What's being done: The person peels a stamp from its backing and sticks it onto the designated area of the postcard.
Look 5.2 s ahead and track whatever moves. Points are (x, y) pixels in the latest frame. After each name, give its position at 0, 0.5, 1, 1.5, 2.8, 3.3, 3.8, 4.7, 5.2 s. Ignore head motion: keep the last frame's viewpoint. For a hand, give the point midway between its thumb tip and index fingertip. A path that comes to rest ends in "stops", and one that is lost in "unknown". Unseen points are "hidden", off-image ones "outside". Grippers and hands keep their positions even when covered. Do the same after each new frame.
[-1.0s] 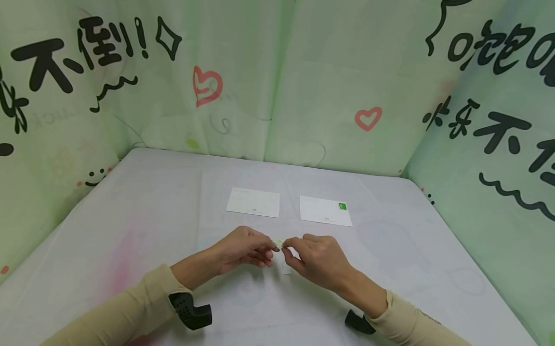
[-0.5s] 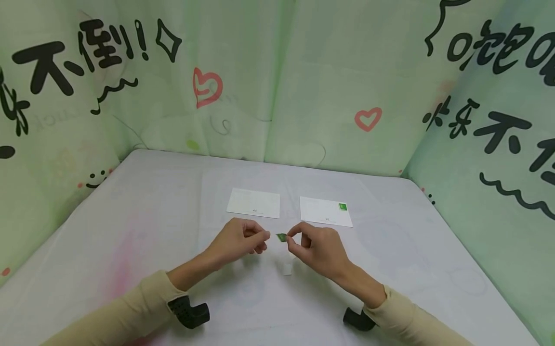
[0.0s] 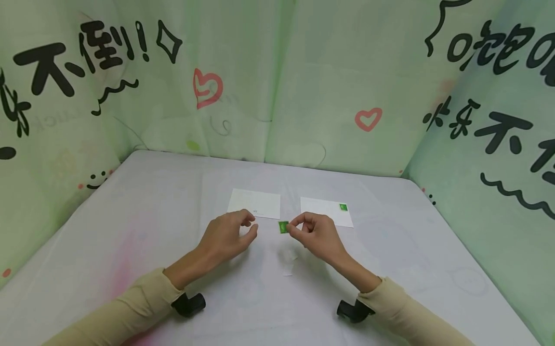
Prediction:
green postage stamp: (284, 227) (283, 217) (282, 209) (281, 203) (276, 197) stops
left hand: (262, 225) (253, 212) (246, 201) (244, 194) (244, 199) (242, 203) stops
right hand: (296, 228) (295, 219) (294, 211) (292, 205) (288, 199) (287, 200) (287, 201) (289, 196) (285, 194)

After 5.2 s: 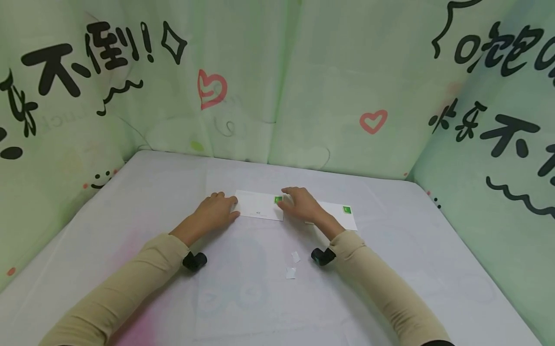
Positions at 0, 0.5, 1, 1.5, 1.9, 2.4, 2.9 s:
right hand: (288, 196) (283, 202) (281, 205) (281, 205) (282, 207) (282, 206) (288, 191)

